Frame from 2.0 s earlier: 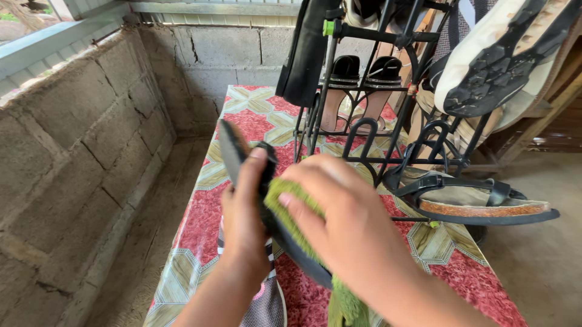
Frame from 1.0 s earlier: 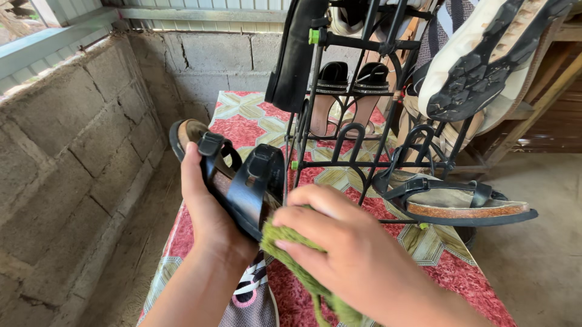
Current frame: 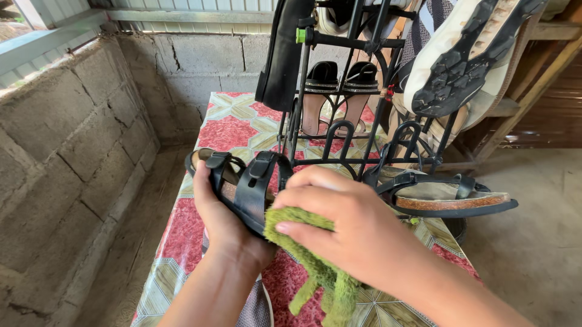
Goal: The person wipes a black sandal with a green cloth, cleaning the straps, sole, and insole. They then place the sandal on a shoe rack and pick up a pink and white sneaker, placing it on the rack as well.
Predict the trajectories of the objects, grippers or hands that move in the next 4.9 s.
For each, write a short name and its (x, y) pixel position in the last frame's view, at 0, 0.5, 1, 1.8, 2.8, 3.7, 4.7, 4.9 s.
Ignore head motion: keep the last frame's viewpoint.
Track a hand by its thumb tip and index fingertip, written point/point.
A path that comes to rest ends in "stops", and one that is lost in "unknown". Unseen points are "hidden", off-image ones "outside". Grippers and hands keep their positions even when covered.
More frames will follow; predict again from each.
black strap sandal with cork sole: (255, 200) (254, 213) (290, 240) (308, 226) (315, 223) (312, 223) (288, 230) (286, 232)
green cloth: (314, 254) (323, 262) (361, 244) (354, 223) (361, 225) (363, 228) (347, 225) (323, 238)
left hand: (195, 163)/(245, 162) (185, 180)/(248, 170) (260, 230)/(306, 214) (323, 220)/(320, 190) (332, 218)/(326, 195) (326, 216)/(319, 193) (303, 228)/(297, 200) (303, 233)/(294, 199)
right hand: (284, 232)/(283, 209) (302, 241)/(297, 218) (328, 260)/(315, 196) (322, 198)/(311, 168) (331, 188)/(321, 175) (332, 184)/(323, 173) (338, 183)/(338, 169) (311, 214)/(310, 190)

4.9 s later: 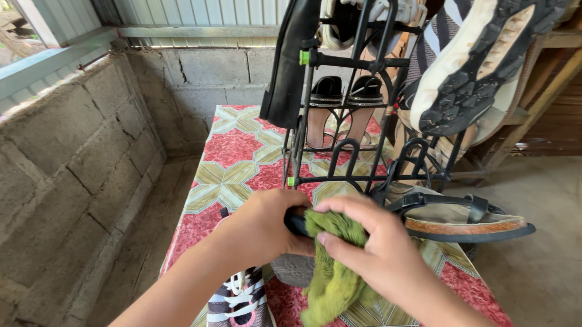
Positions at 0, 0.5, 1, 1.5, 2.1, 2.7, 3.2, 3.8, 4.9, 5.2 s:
black strap sandal with cork sole: (296, 253) (300, 253) (299, 259) (305, 254) (309, 251) (318, 251) (320, 249) (321, 249) (327, 241) (323, 242)
green cloth: (335, 262) (340, 262) (339, 256) (345, 264) (367, 237) (352, 248) (351, 249) (344, 262) (334, 285) (339, 276)
left hand: (314, 254)/(305, 218) (315, 254)/(311, 217) (316, 250)/(318, 214) (320, 253)/(311, 221) (326, 204)/(321, 196) (324, 179)/(336, 180) (331, 180)/(341, 180) (328, 178)/(336, 179) (331, 179)/(334, 177) (342, 181)/(348, 182)
right hand: (323, 236)/(321, 210) (327, 232)/(318, 209) (327, 228)/(316, 202) (337, 229)/(327, 204) (365, 200)/(359, 168) (336, 216)/(339, 189) (345, 211)/(347, 186) (337, 234)/(338, 209) (337, 276)/(328, 252) (342, 257)/(335, 232)

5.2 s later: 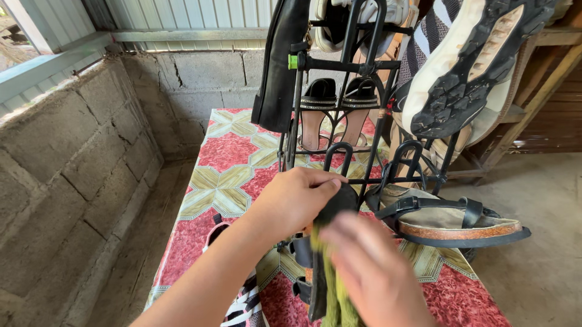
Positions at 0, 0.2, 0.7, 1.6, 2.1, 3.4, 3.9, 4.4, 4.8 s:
black strap sandal with cork sole: (316, 247) (323, 246) (315, 249) (310, 252) (281, 239) (284, 261) (287, 266) (281, 249) (275, 233)
green cloth: (333, 282) (324, 295) (345, 278) (351, 275) (326, 274) (320, 292) (322, 291) (325, 277) (324, 275)
left hand: (334, 185)/(340, 185) (328, 181)/(332, 180) (320, 182)/(325, 181) (320, 205)/(312, 190) (234, 230)/(227, 214) (261, 235)/(254, 223) (255, 247)/(254, 231) (240, 231)/(242, 213) (226, 235)/(222, 217)
right hand: (335, 263)/(328, 237) (327, 286)/(318, 264) (340, 242)/(341, 221) (344, 240)/(347, 220) (316, 248)/(320, 225) (315, 254)/(318, 228) (317, 253)/(321, 230) (323, 235)/(337, 218) (335, 232)/(330, 223)

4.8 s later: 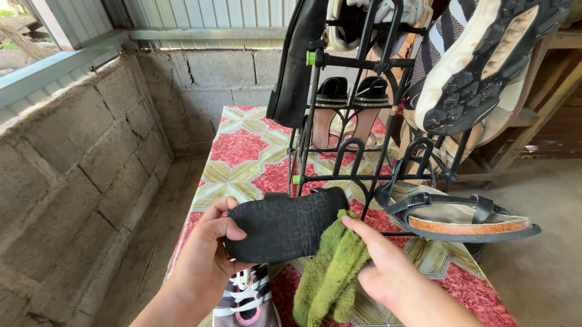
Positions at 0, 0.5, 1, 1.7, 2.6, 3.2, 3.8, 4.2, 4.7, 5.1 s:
black strap sandal with cork sole: (286, 227) (289, 248) (313, 249) (325, 252) (330, 256) (327, 258) (323, 253) (321, 257) (322, 261) (325, 261)
green cloth: (332, 271) (340, 270) (361, 264) (376, 254) (363, 245) (357, 241) (354, 254) (349, 239) (350, 237) (353, 237)
left hand: (239, 227)/(235, 210) (245, 227)/(243, 251) (318, 184)/(303, 162) (322, 212)/(317, 181) (335, 235)/(343, 184) (337, 233)/(343, 188) (329, 237)/(332, 189) (336, 237)/(340, 183) (345, 237)/(347, 192) (342, 234)/(343, 201)
right hand: (344, 229)/(339, 221) (348, 224)/(338, 229) (341, 230)/(349, 206) (355, 214)/(357, 187) (355, 202)/(363, 181) (345, 199)/(351, 178) (347, 217)/(357, 191) (335, 215)/(340, 190) (330, 214)/(333, 189) (333, 205)/(339, 180)

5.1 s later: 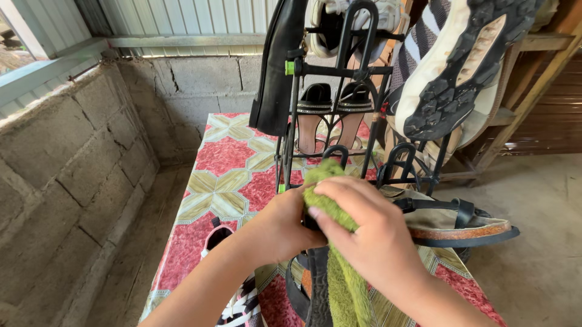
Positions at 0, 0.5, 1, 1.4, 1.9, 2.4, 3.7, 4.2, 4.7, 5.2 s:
black strap sandal with cork sole: (314, 268) (313, 260) (311, 258) (301, 268) (307, 269) (306, 262) (316, 271) (309, 269) (316, 270) (317, 266)
green cloth: (340, 243) (347, 255) (350, 241) (318, 242) (332, 244) (333, 254) (355, 225) (348, 246) (354, 251) (357, 243)
left hand: (329, 240)/(330, 206) (322, 243)/(325, 196) (306, 258)/(317, 189) (290, 256)/(308, 184) (309, 251)/(315, 187) (299, 248)/(314, 184) (300, 233)/(313, 218) (311, 226)/(317, 204) (320, 228)/(322, 206) (322, 223)/(323, 210)
right hand: (320, 212)/(325, 186) (342, 217)/(354, 194) (339, 193)/(353, 176) (300, 247)/(303, 221) (315, 225)/(316, 203) (316, 250)/(316, 227) (338, 195)/(340, 172) (337, 218)/(333, 200) (343, 220)/(338, 200) (344, 211)/(342, 191)

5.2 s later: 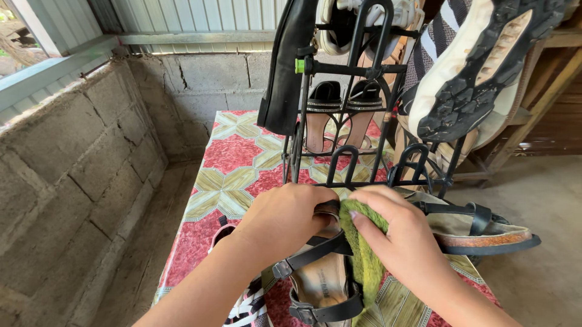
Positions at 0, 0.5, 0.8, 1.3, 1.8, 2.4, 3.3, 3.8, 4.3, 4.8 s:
black strap sandal with cork sole: (322, 269) (320, 265) (321, 268) (324, 268) (325, 269) (327, 268) (326, 267) (329, 263) (331, 264) (317, 253)
green cloth: (364, 247) (355, 241) (352, 243) (357, 244) (354, 229) (360, 234) (351, 233) (361, 237) (360, 223) (359, 213)
left hand: (328, 225)/(329, 211) (313, 224)/(318, 196) (318, 225)/(330, 194) (313, 217)/(332, 195) (322, 238)/(327, 185) (319, 234)/(329, 193) (315, 229)/(324, 187) (314, 230)/(329, 187) (340, 255)/(336, 172) (323, 227)/(311, 165)
right hand: (351, 213)/(349, 192) (343, 213)/(340, 192) (344, 216)/(343, 194) (352, 209)/(352, 189) (343, 199)/(345, 181) (345, 197)/(344, 179) (337, 200)/(334, 181) (352, 199)/(352, 182) (349, 182)/(349, 166) (346, 163)/(346, 148)

